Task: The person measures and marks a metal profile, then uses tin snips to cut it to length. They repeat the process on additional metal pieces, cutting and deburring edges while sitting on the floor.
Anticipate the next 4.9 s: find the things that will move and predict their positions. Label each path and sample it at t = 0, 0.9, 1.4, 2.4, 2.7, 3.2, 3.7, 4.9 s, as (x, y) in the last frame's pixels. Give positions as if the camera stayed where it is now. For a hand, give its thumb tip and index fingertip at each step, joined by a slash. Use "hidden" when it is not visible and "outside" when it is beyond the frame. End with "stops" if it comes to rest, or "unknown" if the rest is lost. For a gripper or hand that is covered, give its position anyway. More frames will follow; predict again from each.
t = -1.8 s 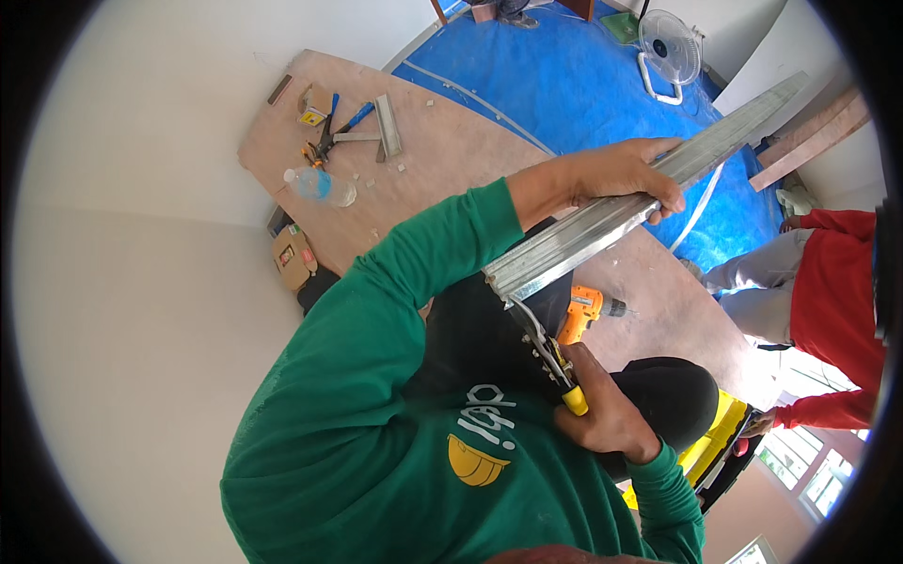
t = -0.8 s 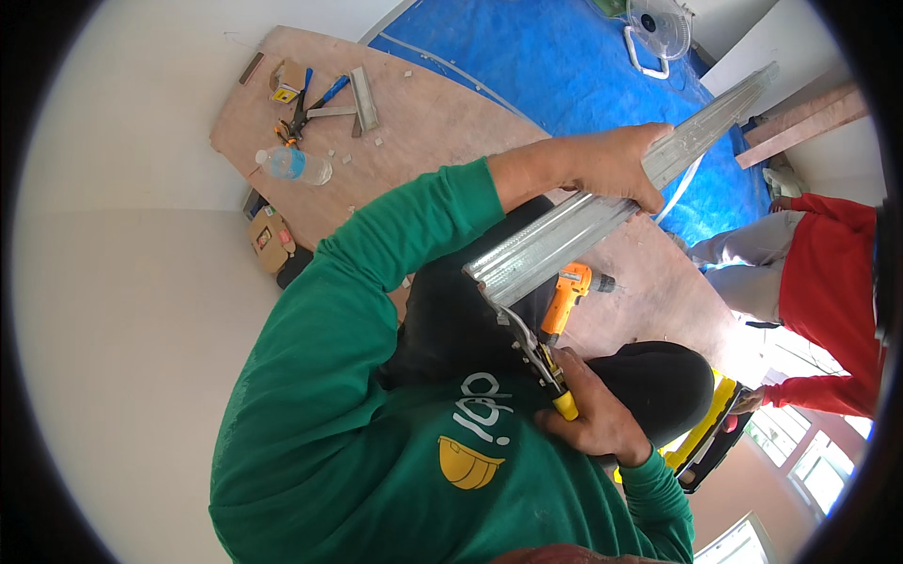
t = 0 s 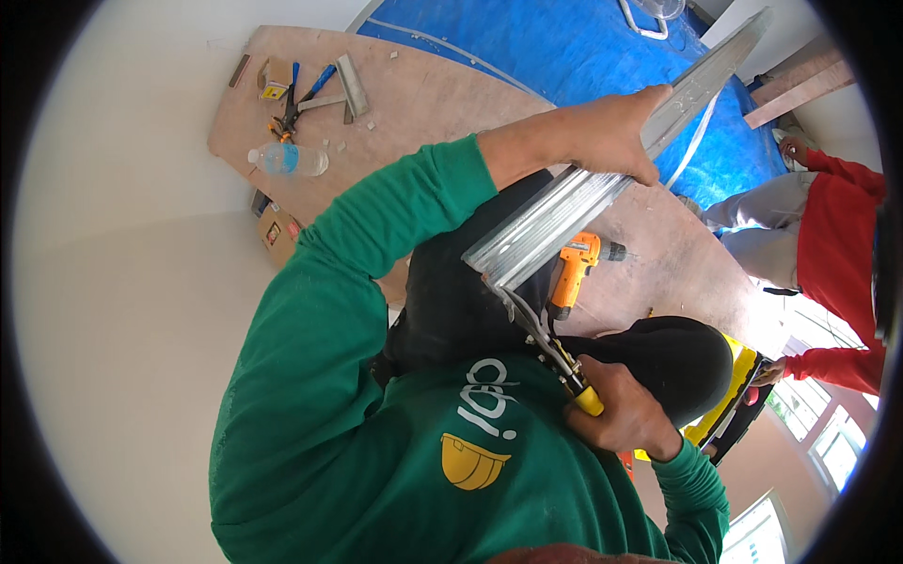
long metal profile: (614, 169) (632, 186) (638, 181) (624, 193) (635, 188) (644, 189) (647, 195) (598, 107)
yellow-handled tin snips: (562, 364) (554, 356) (552, 364) (562, 390) (582, 381) (567, 372) (582, 390) (779, 357)
left hand: (649, 187)/(661, 96) (662, 200)/(689, 104) (650, 199)/(671, 121) (637, 200)/(638, 161) (651, 191)/(650, 153) (648, 203)/(658, 164) (657, 207)/(669, 158) (625, 116)/(642, 89)
right hand: (569, 415)/(579, 388) (557, 408)/(556, 370) (551, 410)/(565, 386) (556, 440)/(556, 406) (581, 434)/(580, 402) (560, 415)/(566, 395) (568, 434)/(577, 387) (748, 402)/(750, 353)

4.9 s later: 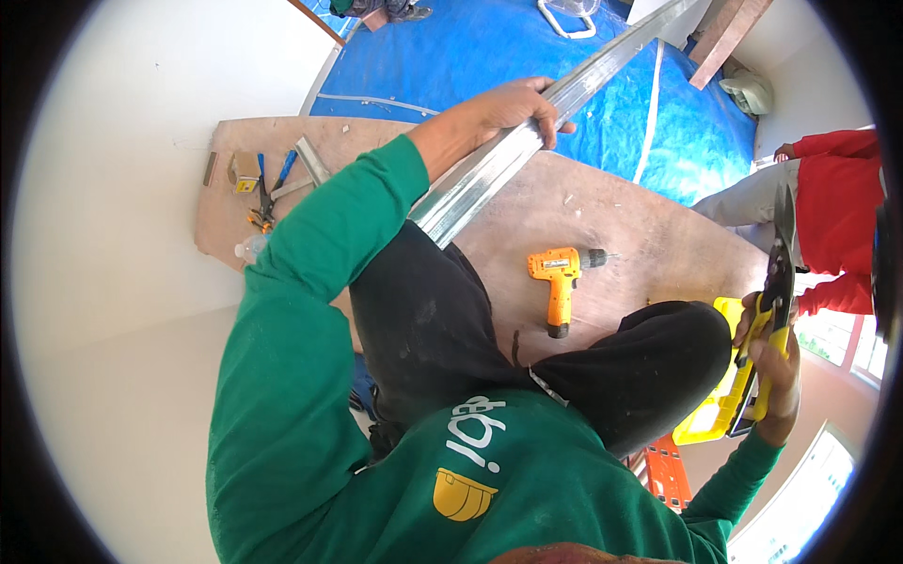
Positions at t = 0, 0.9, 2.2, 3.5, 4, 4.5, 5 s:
long metal profile: (533, 130) (496, 137) (641, 106) hidden (536, 14) outside outside
yellow-handled tin snips: (773, 303) (624, 246) (636, 250) stops
yellow pencil: hidden hidden (602, 314) (625, 308) (729, 331) (641, 378) (632, 390)
left hand: (557, 130)/(571, 97) (535, 108)/(549, 99) (391, 175)/(396, 163) unknown
right hand: (758, 357)/(749, 309) (623, 276)/(653, 238) (760, 138)/(753, 111) (637, 322)/(641, 323) (742, 340)/(748, 333) (679, 356)/(701, 342) (676, 399)/(684, 394)

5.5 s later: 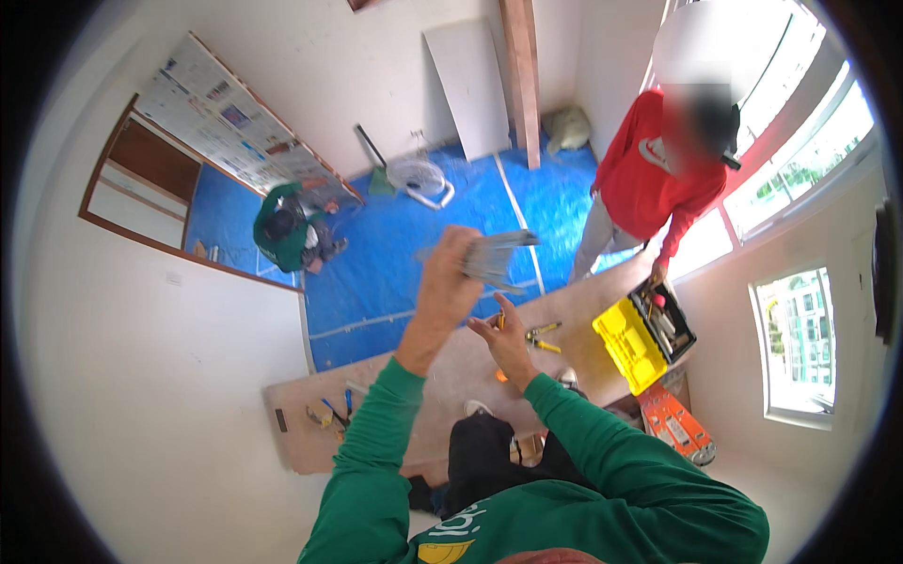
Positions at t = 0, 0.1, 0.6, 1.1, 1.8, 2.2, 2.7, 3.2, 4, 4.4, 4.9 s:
long metal profile: (480, 257) (508, 248) (588, 254) (652, 317) (629, 205) hidden hidden hidden hidden hidden hidden
left hand: (480, 265)/(481, 241) (505, 268)/(512, 227) (616, 299)/(595, 218) (476, 361)/(509, 362) (286, 293)/(294, 243) unknown
right hand: (473, 322)/(487, 305) (469, 291)/(483, 259) (521, 275)/(532, 240) (599, 363)/(608, 327) (851, 224)/(800, 167) unknown

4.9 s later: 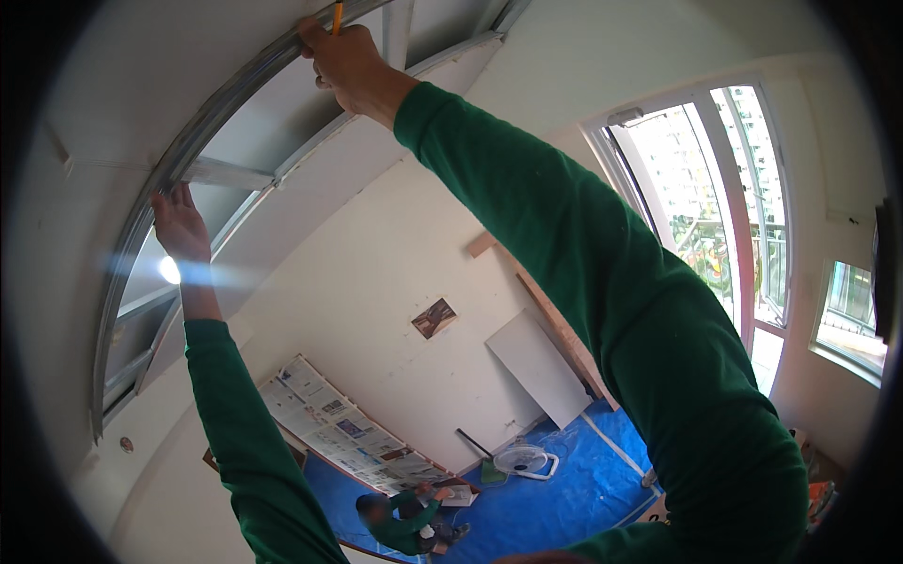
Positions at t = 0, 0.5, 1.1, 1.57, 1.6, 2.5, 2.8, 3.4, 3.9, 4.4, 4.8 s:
long metal profile: (181, 152) (187, 147) (174, 162) (171, 170) (170, 173) (179, 161) (180, 156) (179, 158) (175, 163) stops
yellow pencil: (337, 21) (319, 22) (330, 24) (350, 23) (351, 21) (334, 143) (472, 42) hidden hidden hidden hidden
right hand: (300, 22)/(308, 51) (286, 31)/(298, 53) (290, 35)/(303, 58) (314, 34)/(317, 52) (314, 33)/(318, 51) (326, 130)/(323, 149) (444, 41)/(451, 49) outside outside outside outside

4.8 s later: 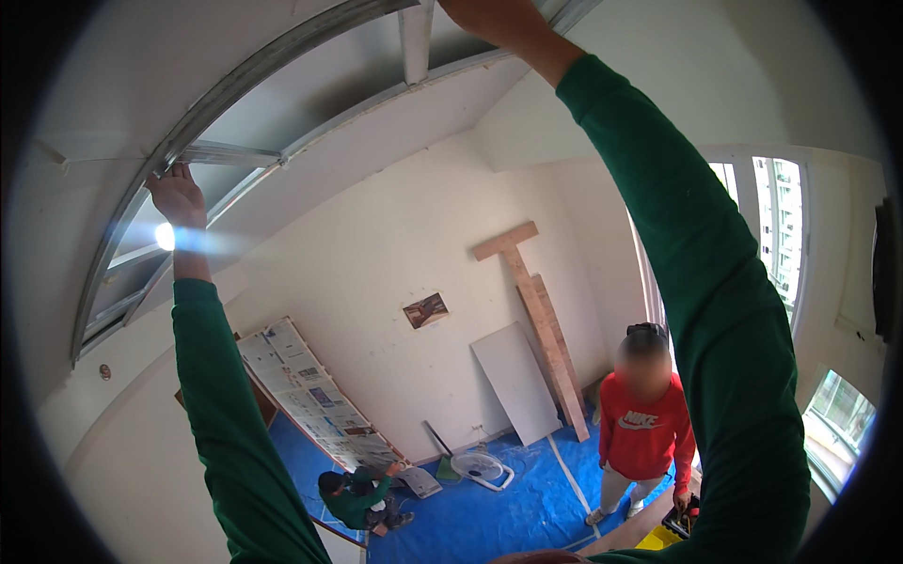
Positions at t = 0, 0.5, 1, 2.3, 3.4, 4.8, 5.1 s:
yellow pencil: hidden (434, 33) hidden hidden hidden (175, 115) hidden
left hand: (143, 173)/(159, 147) (141, 171)/(155, 145) (139, 171)/(153, 143) (151, 168)/(155, 150) (139, 170)/(155, 146) (156, 152)/(181, 126) (162, 141)/(192, 125)
right hand: outside (404, 21)/(387, 19) outside outside outside (164, 133)/(178, 126) (166, 129)/(175, 121)

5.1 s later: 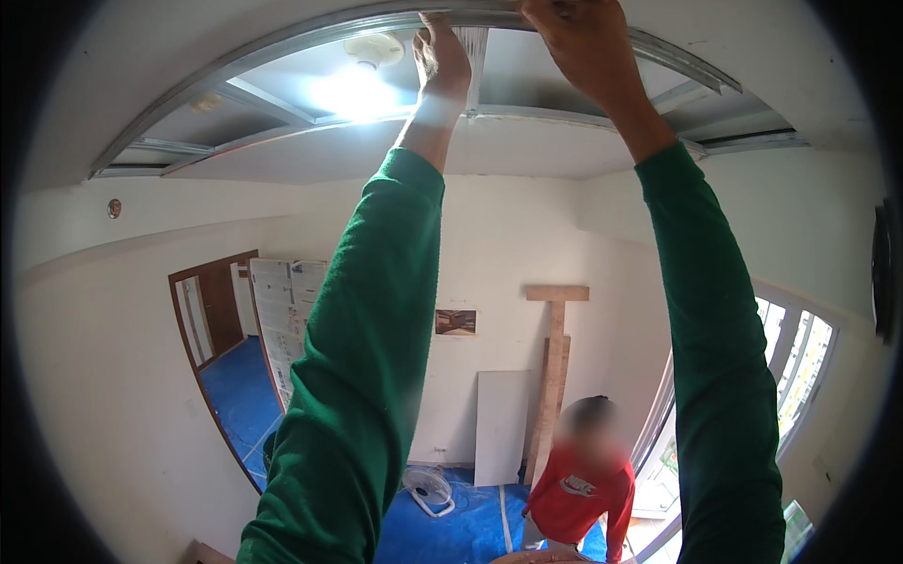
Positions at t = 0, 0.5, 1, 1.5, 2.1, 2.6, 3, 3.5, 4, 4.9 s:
long metal profile: (416, 14) (404, 16) (387, 19) (388, 20) (389, 22) (381, 24) (438, 23) (482, 276) (528, 532) outside
yellow pencil: hidden hidden hidden hidden hidden hidden hidden (594, 175) (576, 476) outside
left hand: (418, 2)/(442, 17) (421, 2)/(425, 18) (419, 11)/(407, 21) unknown
right hand: outside/(535, 2) outside/(536, 0) outside/(539, 3) outside/(520, 3) outside/(515, 4) outside (549, 50)/(551, 7) (579, 217)/(589, 200) (569, 491)/(578, 491) outside

